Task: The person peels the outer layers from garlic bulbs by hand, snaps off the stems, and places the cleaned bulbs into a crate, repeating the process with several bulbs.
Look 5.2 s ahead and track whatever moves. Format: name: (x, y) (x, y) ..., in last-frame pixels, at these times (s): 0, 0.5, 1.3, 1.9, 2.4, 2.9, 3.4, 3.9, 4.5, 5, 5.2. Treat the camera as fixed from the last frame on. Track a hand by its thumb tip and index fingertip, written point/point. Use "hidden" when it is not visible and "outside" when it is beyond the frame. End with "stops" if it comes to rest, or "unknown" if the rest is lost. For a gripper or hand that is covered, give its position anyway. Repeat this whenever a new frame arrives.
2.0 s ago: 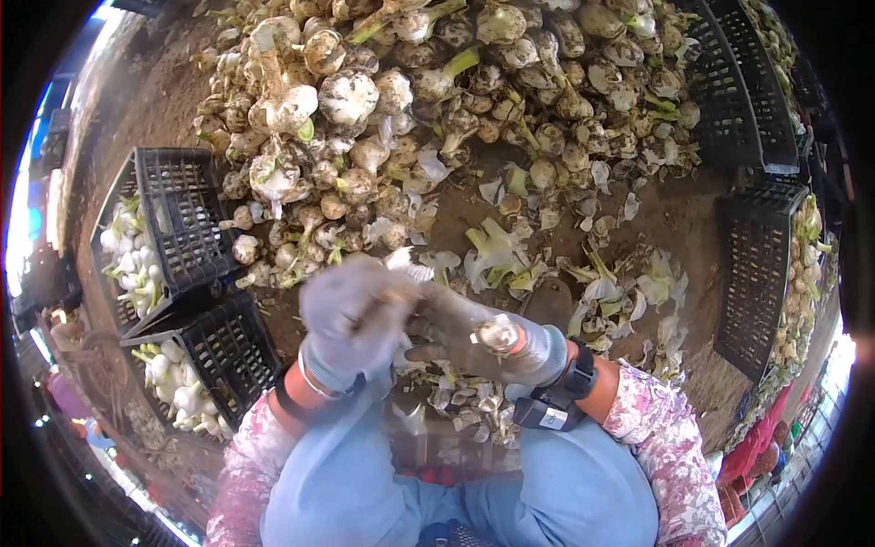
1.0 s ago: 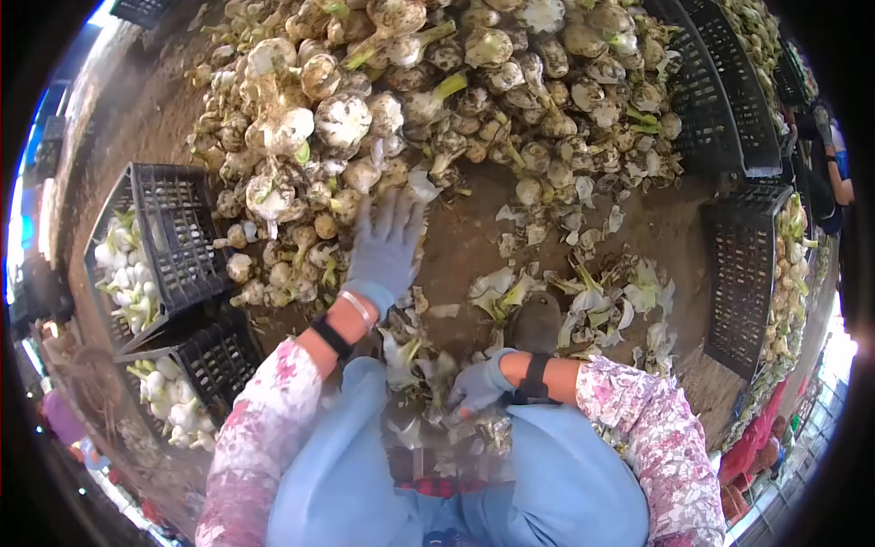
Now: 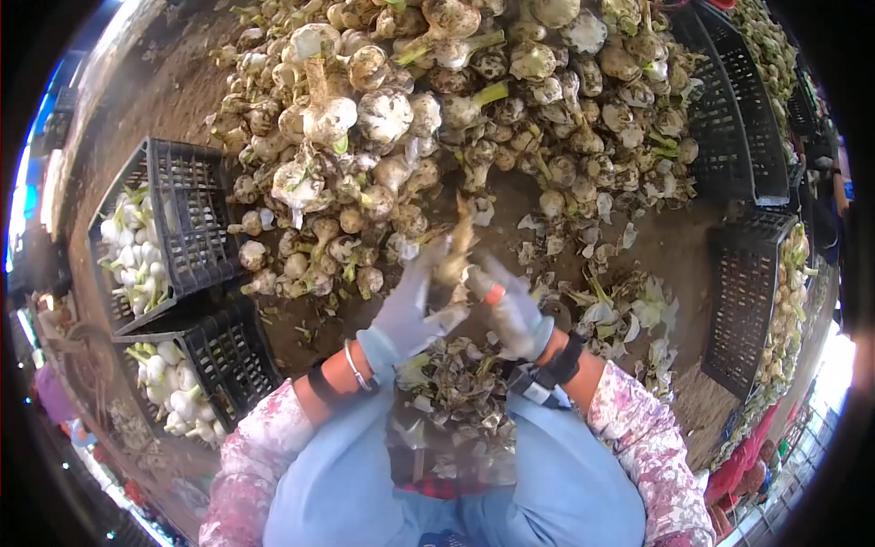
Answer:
garlic bulb with orange-tipped stem: (453, 267) (464, 304) (467, 322) (489, 287) (484, 319) (488, 343) (496, 303) (491, 304) (525, 309) (425, 286) (179, 255)
left hand: (463, 310)/(436, 244) (479, 336)/(461, 255) (491, 354)/(488, 265) (483, 317)/(467, 275) (491, 360)/(490, 284) (481, 388)/(493, 301) (473, 319)/(471, 283) (451, 295)/(456, 293) (407, 261)/(437, 260) (426, 305)/(407, 242) (170, 246)/(160, 231)
right hand: (476, 276)/(469, 255) (471, 298)/(464, 298) (496, 314)/(482, 292) (515, 281)/(504, 279) (556, 306)/(506, 290) (534, 291)/(536, 247) (502, 328)/(495, 282) (533, 309)/(484, 287) (584, 281)/(506, 279) (483, 286)/(465, 270) (506, 204)/(484, 174)

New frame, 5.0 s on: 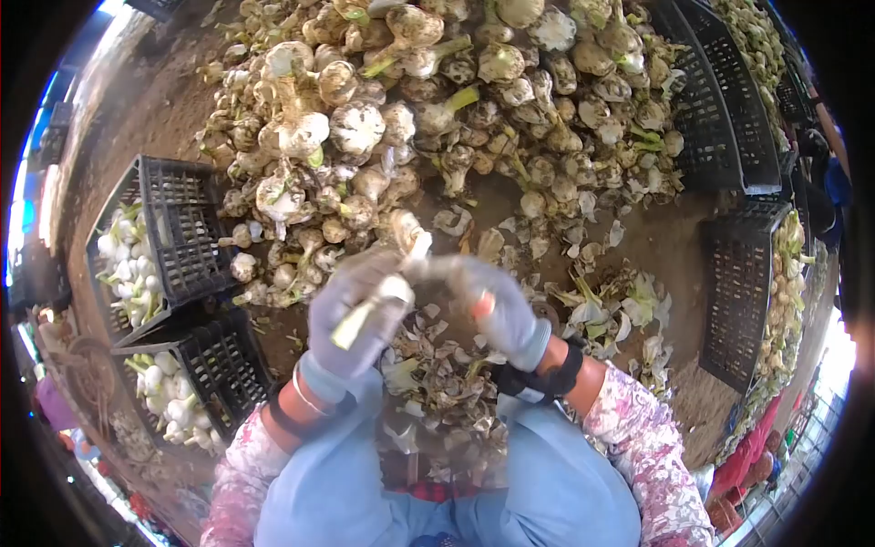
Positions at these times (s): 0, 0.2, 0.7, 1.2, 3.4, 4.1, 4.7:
garlic bulb with orange-tipped stem: (394, 291) (169, 267) hidden hidden hidden hidden hidden
small dirty garlic bulb: (457, 156) (460, 160) (386, 260) (396, 292) (378, 298) hidden hidden
garlic bulb with thick pale green stem: (392, 229) (392, 229) (392, 229) (392, 229) (392, 229) (387, 227) (396, 300)
left hand: (395, 309)/(377, 249) (159, 259)/(151, 245) (388, 295)/(353, 228) (425, 318)/(391, 253) (355, 282)/(371, 270) (240, 258)/(232, 236) (418, 321)/(389, 252)
right hand: (451, 289)/(436, 274) (483, 208)/(459, 179) (416, 256)/(399, 238) (419, 293)/(408, 282) (450, 312)/(452, 308) (415, 260)/(382, 232) (425, 291)/(400, 283)

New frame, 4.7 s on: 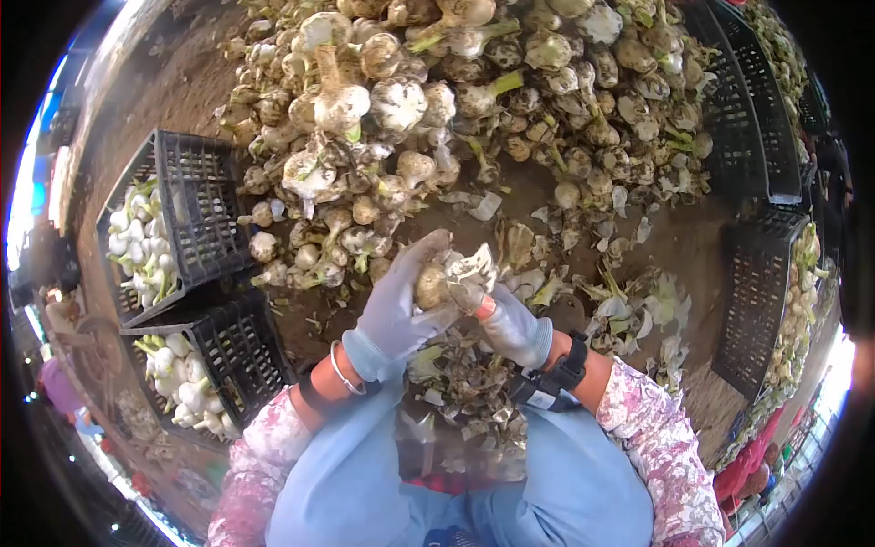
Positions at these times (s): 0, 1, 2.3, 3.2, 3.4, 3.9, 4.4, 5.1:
garlic bulb with thick pale green stem: (433, 286) (455, 287) (455, 286) (447, 289) (449, 285) (442, 275) (406, 282) (341, 279)
left hand: (458, 310)/(428, 235) (474, 297)/(461, 242) (413, 270)/(435, 249) (401, 254)/(426, 244) (425, 259)/(426, 243) (418, 261)/(414, 243) (360, 240)/(395, 240) (291, 234)/(328, 229)
right hand: (469, 278)/(438, 269) (487, 303)/(484, 278) (534, 287)/(535, 249) (481, 291)/(460, 255) (458, 296)/(459, 267) (447, 299)/(455, 285) (465, 309)/(476, 293) (452, 387)/(433, 368)

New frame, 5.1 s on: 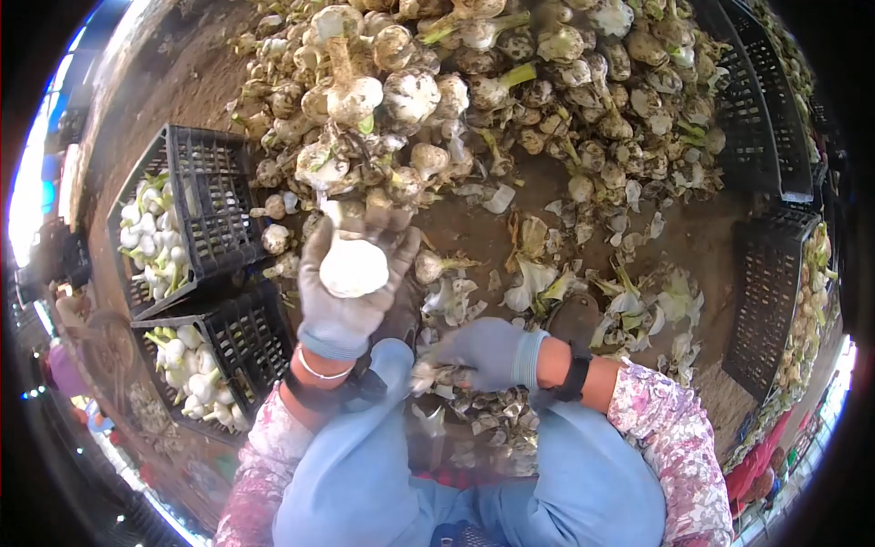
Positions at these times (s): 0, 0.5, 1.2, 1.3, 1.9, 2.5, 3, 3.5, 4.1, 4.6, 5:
garlic bulb with thick pale green stem: (354, 268) (145, 342) hidden hidden hidden hidden hidden hidden hidden hidden hidden
garlic bulb with long slender stem: (428, 267) (427, 270) (383, 292) (393, 291) (421, 284) (454, 239) (460, 285) (437, 283) (408, 250) (414, 268) (103, 300)
left hand: (304, 224)/(341, 218) (234, 305)/(225, 283) (407, 315)/(384, 256) (418, 318)/(394, 257) (444, 307)/(418, 238) (448, 296)/(420, 229) (423, 273)/(432, 256) (404, 280)/(410, 254) (366, 239)/(370, 233) (358, 256)/(361, 253) (87, 323)/(93, 310)
right hand: (464, 380)/(445, 361) (463, 273)/(450, 258) (446, 288)/(458, 278) (441, 286)/(441, 288) (448, 294)/(448, 278) (471, 279)/(463, 259) (506, 273)/(481, 267) (499, 290)/(495, 240) (447, 404)/(427, 384) (452, 290)/(453, 267) (503, 315)/(503, 278)

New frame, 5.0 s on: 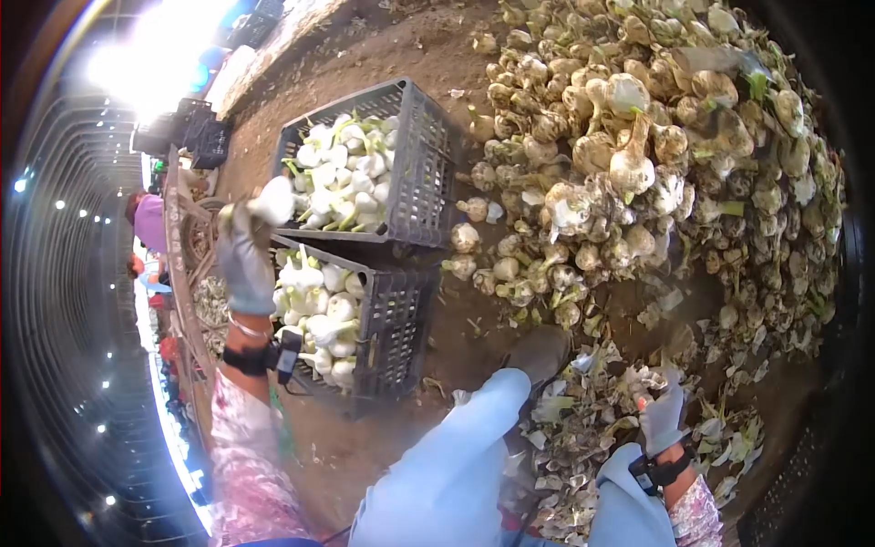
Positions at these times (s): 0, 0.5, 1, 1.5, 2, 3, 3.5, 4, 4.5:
garlic bulb with long slender stem: (275, 200) (375, 91) hidden hidden hidden hidden hidden hidden hidden
round garlic bulb with short green stem: hidden hidden hidden (628, 324) (652, 358) (666, 360) (648, 373) (651, 356) (657, 367)
left hand: (248, 211)/(260, 202) (310, 201)/(296, 189) (481, 307)/(480, 262) (634, 353)/(636, 294) (648, 390)/(661, 332) (663, 365)/(666, 326) (659, 390)/(671, 356) (652, 375)/(660, 331) (657, 383)/(660, 355)
right hand: (637, 397)/(652, 366) (620, 365)/(622, 329) (627, 283)/(625, 247) (678, 343)/(664, 326) (671, 366)/(668, 350) (689, 365)/(678, 348) (685, 371)/(677, 359) (674, 395)/(694, 364) (670, 388)/(682, 369)

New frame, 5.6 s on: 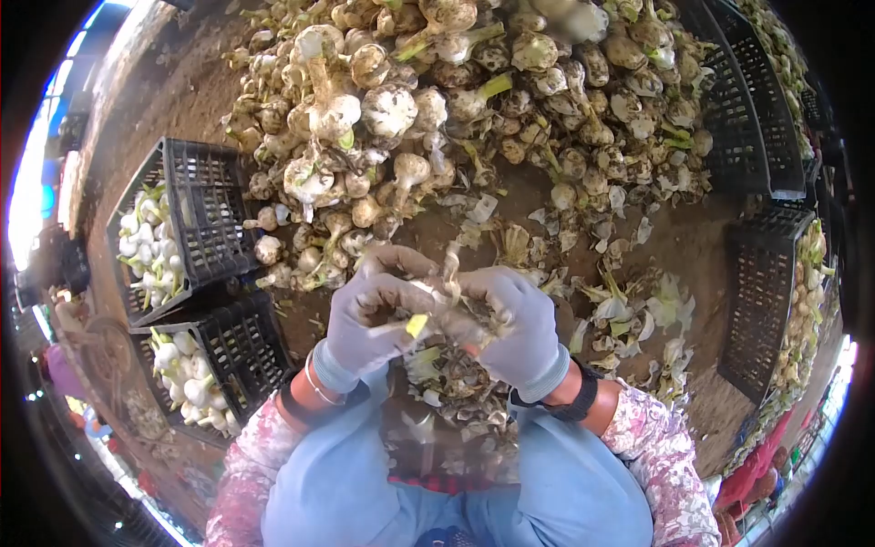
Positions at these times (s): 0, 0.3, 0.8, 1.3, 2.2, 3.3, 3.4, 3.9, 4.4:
round garlic bulb with short green stem: (429, 297) (442, 303) (423, 283) (373, 282) (387, 308) hidden hidden hidden hidden
garlic bulb with thick brown stem: (334, 116) (334, 116) (334, 116) (334, 116) (334, 116) (322, 141) (377, 211) (449, 296) (445, 300)
left hand: (429, 329)/(426, 306) (436, 333)/(437, 312) (389, 269)/(402, 251) (331, 249)/(352, 246) (340, 273)/(358, 292) (357, 150)/(309, 108) (402, 222)/(361, 159) (471, 320)/(462, 250) (470, 332)/(458, 248)
right hand: (444, 330)/(459, 284) (468, 303)/(479, 267) (446, 317)/(464, 279) (471, 335)/(475, 313) (418, 310)/(423, 292) (451, 286)/(449, 258) (450, 272)/(450, 239) (459, 276)/(457, 250) (474, 299)/(467, 269)

